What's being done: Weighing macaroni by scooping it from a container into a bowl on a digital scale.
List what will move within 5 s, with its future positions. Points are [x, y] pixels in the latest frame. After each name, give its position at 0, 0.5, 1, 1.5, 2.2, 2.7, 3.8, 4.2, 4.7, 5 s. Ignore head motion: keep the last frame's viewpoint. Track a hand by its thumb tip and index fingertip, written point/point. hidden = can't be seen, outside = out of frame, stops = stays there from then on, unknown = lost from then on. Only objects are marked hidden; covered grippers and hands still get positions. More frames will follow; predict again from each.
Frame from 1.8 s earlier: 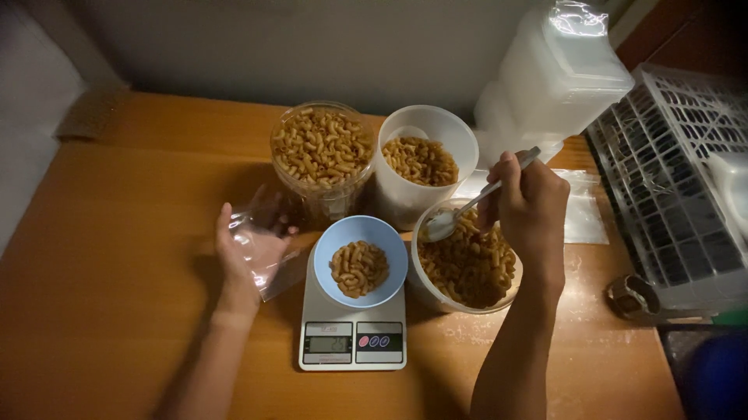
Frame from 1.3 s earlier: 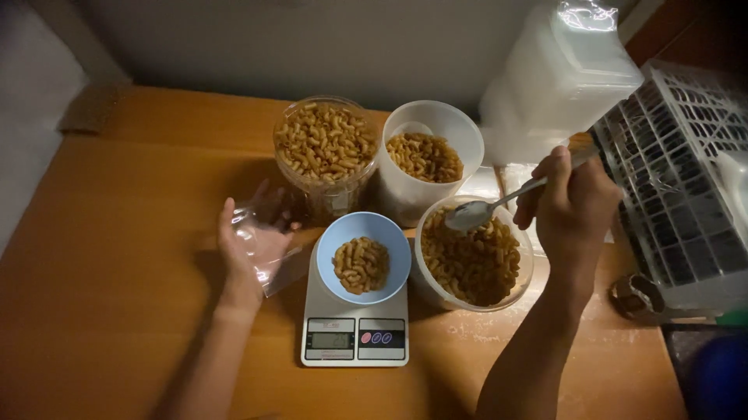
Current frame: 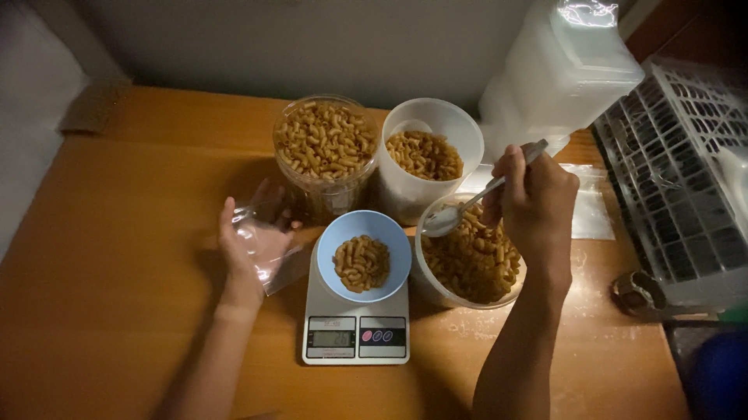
metal spoon: [477, 197] [478, 202] [473, 199] [494, 196] [479, 195] [476, 199] [481, 196] [481, 195] [489, 195] [526, 193]
right hand: [511, 145]/[489, 178] [511, 147]/[487, 184] [506, 148]/[481, 181] [547, 142]/[517, 185] [510, 149]/[488, 182] [513, 144]/[491, 181] [524, 150]/[499, 179] [515, 156]/[494, 179] [543, 143]/[513, 181] [577, 150]/[556, 173]

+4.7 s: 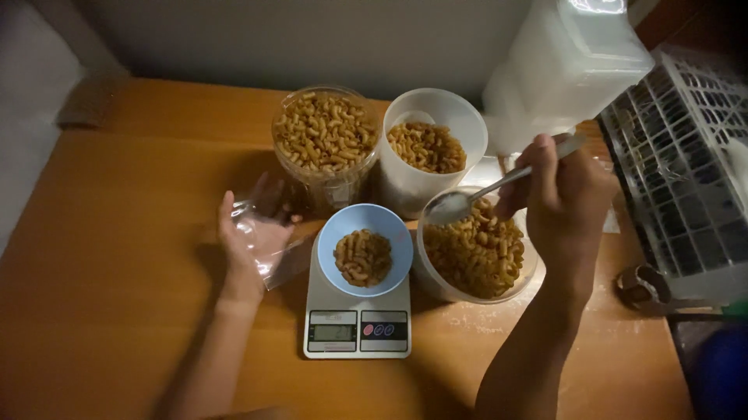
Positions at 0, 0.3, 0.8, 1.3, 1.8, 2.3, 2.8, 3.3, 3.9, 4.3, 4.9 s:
metal spoon: [493, 187] [532, 185] [515, 187] [487, 187] [500, 187] [487, 185] [488, 183] [497, 187] [487, 190] stops
right hand: [551, 132]/[518, 172] [585, 140]/[563, 164] [561, 139]/[533, 176] [520, 140]/[497, 175] [540, 138]/[512, 171] [523, 136]/[499, 168] [533, 135]/[504, 166] [537, 136]/[512, 173] [522, 143]/[503, 172] [509, 141]/[493, 172] [525, 135]/[497, 176]

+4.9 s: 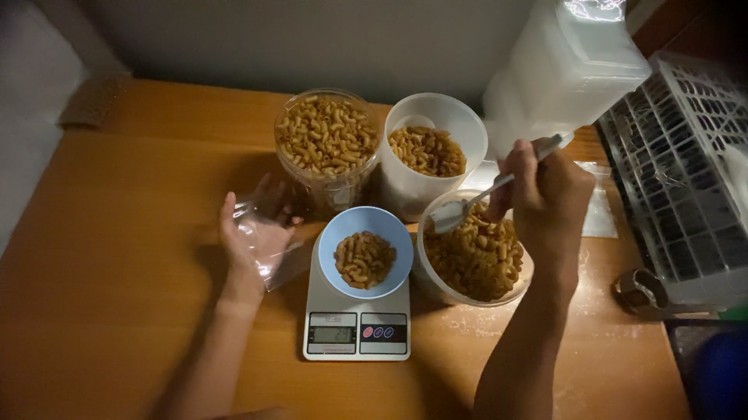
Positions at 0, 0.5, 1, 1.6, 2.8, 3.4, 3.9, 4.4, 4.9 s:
right hand: [528, 140]/[500, 180] [523, 144]/[505, 186] [521, 147]/[498, 181] [522, 146]/[497, 178] [519, 146]/[496, 180] [543, 143]/[522, 178] [517, 145]/[498, 179] [532, 149]/[509, 174] [534, 136]/[502, 170]

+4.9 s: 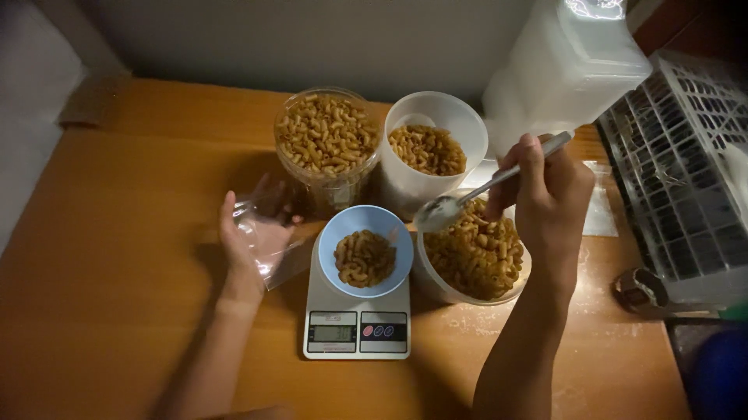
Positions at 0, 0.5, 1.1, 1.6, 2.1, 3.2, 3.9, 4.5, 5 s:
metal spoon: [485, 187] [529, 193] [488, 195] [488, 192] [482, 192] [582, 219] [499, 199] [523, 202] [514, 203]
right hand: [535, 133]/[502, 168] [577, 142]/[550, 174] [524, 150]/[505, 177] [519, 146]/[503, 177] [518, 148]/[498, 177] [652, 173]/[608, 205] [524, 160]/[505, 198] [562, 157]/[541, 187] [552, 153]/[527, 196]

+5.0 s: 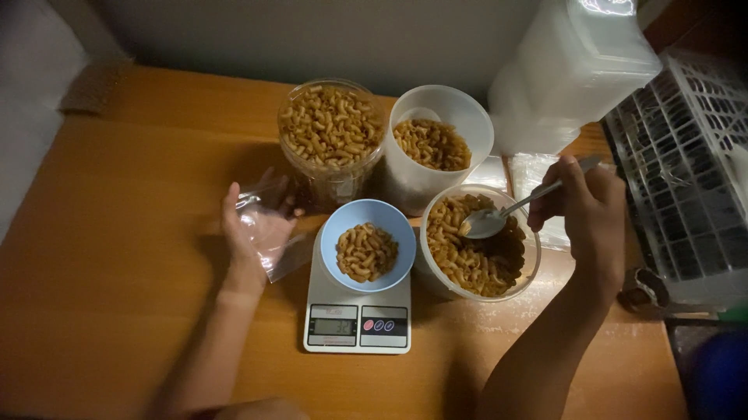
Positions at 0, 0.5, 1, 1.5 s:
metal spoon: [524, 202] [518, 182] [505, 192] [504, 193]
right hand: [565, 152]/[538, 195] [567, 140]/[536, 175] [539, 147]/[521, 181] [540, 150]/[516, 177]

